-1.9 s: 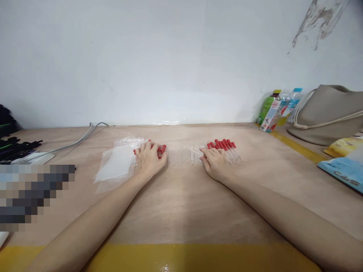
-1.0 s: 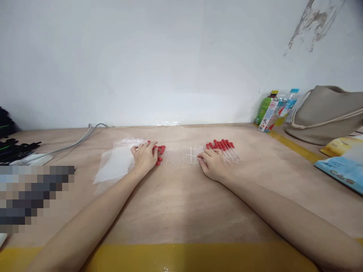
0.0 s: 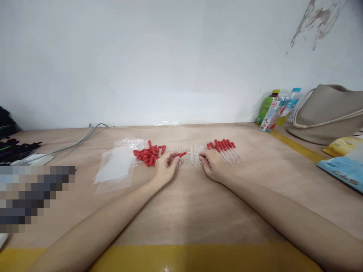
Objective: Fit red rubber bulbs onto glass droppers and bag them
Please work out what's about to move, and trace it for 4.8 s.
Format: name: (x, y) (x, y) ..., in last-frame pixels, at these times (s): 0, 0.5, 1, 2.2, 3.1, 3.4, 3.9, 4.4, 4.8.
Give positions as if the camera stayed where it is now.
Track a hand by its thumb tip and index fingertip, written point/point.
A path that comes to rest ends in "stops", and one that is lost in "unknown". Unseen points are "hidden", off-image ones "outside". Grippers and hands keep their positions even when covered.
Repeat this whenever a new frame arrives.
red rubber bulb: (182, 154) (181, 161) (181, 162) (181, 164) (183, 168) (183, 167) (217, 140) stops
clear glass dropper tube: (195, 154) (193, 160) (193, 161) (192, 163) (192, 168) (191, 167) (222, 149) hidden hidden
left hand: (179, 157)/(180, 154) (184, 162)/(186, 160) (184, 163)/(186, 162) (185, 167)/(186, 163) (186, 170)/(188, 168) (186, 169)/(188, 167) (183, 165)/(184, 158) stops
right hand: (202, 158)/(199, 158) (198, 162)/(196, 163) (199, 161)/(196, 162) (198, 164)/(194, 163) (193, 167)/(195, 171) (192, 168)/(195, 171) (220, 145)/(221, 148) (217, 149)/(222, 157) (215, 151)/(218, 157)

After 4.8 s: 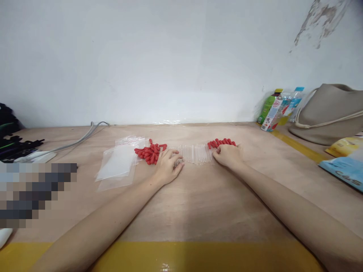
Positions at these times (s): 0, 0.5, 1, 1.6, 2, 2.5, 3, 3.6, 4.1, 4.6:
red rubber bulb: hidden hidden hidden (152, 146) (154, 148) (178, 156) (179, 158) (184, 165) (184, 165) (182, 163)
clear glass dropper tube: hidden (211, 146) (196, 151) (195, 153) (195, 153) (195, 152) (192, 158) (194, 163) stops
left hand: (183, 163)/(183, 159) (184, 163)/(181, 157) (158, 144)/(153, 143) (154, 148)/(154, 144) (157, 148)/(155, 147) (180, 156)/(180, 155) (183, 160)/(184, 158) (188, 167)/(188, 166) (188, 168)/(188, 167) (187, 167)/(187, 163)
right hand: (216, 150)/(219, 156) (215, 149)/(216, 152) (202, 156)/(198, 152) (202, 156)/(198, 155) (202, 157)/(198, 155) (202, 157)/(198, 156) (199, 161)/(194, 160) (199, 163)/(197, 164) (197, 164)/(198, 169) (198, 164)/(197, 165)

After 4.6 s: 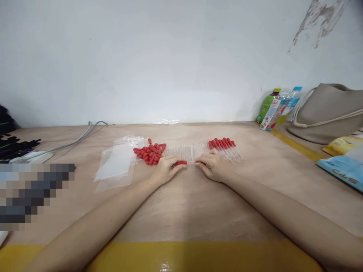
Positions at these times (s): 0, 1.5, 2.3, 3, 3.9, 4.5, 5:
red rubber bulb: (181, 162) (216, 135) (215, 140) hidden hidden hidden hidden
clear glass dropper tube: (193, 162) (221, 145) hidden hidden hidden hidden hidden
red rubber bulb: hidden hidden hidden hidden (158, 155) (160, 155) (177, 152)
left hand: (186, 166)/(186, 163) (183, 165)/(185, 156) (183, 164)/(185, 160) (183, 164)/(184, 160) (165, 157)/(163, 157) (164, 156)/(162, 159) (173, 155)/(178, 149)
right hand: (197, 163)/(196, 164) (217, 143)/(218, 145) (214, 152)/(218, 157) (212, 147)/(215, 154) (201, 158)/(202, 160) (200, 158)/(202, 160) (200, 155)/(198, 155)

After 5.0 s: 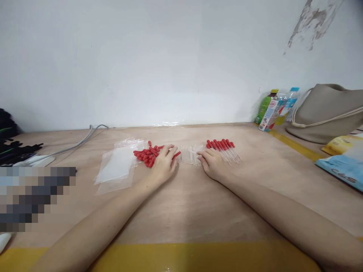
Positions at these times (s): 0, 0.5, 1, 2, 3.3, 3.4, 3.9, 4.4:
red rubber bulb: (177, 154) (180, 159) (181, 161) (183, 170) (216, 143) (216, 143) hidden hidden
clear glass dropper tube: (195, 153) (192, 159) (191, 162) (193, 169) (221, 152) (222, 152) hidden hidden
left hand: (173, 157)/(178, 150) (182, 161)/(183, 158) (183, 163)/(184, 162) (188, 172)/(190, 171) (181, 167)/(184, 160) stops
right hand: (200, 157)/(197, 156) (198, 160)/(194, 159) (196, 165)/(195, 166) (193, 169)/(194, 172) (219, 149)/(222, 157) (220, 149)/(222, 156) (210, 151)/(212, 154) (212, 153)/(213, 158)

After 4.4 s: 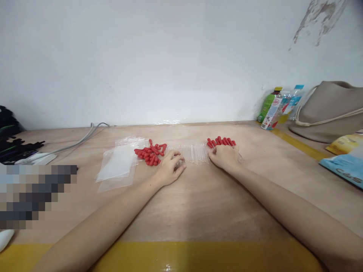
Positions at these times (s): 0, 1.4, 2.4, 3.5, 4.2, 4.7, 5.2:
red rubber bulb: hidden (158, 154) (170, 149) (178, 155) (182, 162) stops
clear glass dropper tube: hidden (198, 152) (199, 147) (192, 155) (193, 160) stops
left hand: (184, 166)/(185, 161) (160, 158)/(161, 162) (173, 152)/(173, 151) (182, 158)/(182, 158) (185, 163)/(187, 162) (187, 166)/(187, 162) (187, 166)/(187, 164)
right hand: (213, 152)/(215, 157) (204, 154)/(206, 157) (208, 151)/(204, 151) (200, 158)/(192, 155) (199, 160)/(193, 160) (197, 162)/(195, 163) (197, 164)/(193, 164)

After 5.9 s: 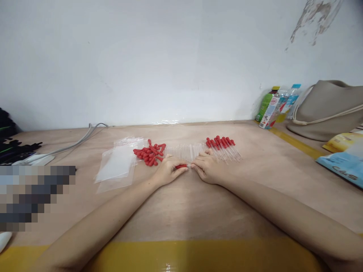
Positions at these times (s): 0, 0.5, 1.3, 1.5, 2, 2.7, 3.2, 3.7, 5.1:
red rubber bulb: (181, 166) (196, 140) (208, 140) (208, 140) (208, 140) hidden hidden hidden hidden
clear glass dropper tube: (192, 165) (205, 149) hidden hidden hidden hidden hidden hidden hidden
red rubber bulb: (150, 142) (150, 142) (150, 142) (150, 142) (150, 142) (165, 146) (178, 149) (180, 157) (183, 164)
clear glass dropper tube: hidden hidden hidden hidden (206, 147) (201, 149) (198, 150) (193, 157) (193, 164)
left hand: (188, 168)/(188, 167) (184, 164)/(184, 149) (183, 165)/(184, 160) (184, 165)/(185, 161) (174, 154)/(173, 156) (154, 143)/(151, 140) (177, 151)/(182, 148) (180, 159)/(182, 158) (186, 166)/(187, 166)
right hand: (192, 165)/(195, 170) (205, 149)/(206, 154) (211, 148)/(215, 154) (208, 150)/(213, 157) (208, 149)/(210, 153) (205, 153)/(205, 154) (204, 153)/(200, 153) (199, 160)/(196, 160) (198, 164)/(194, 165)

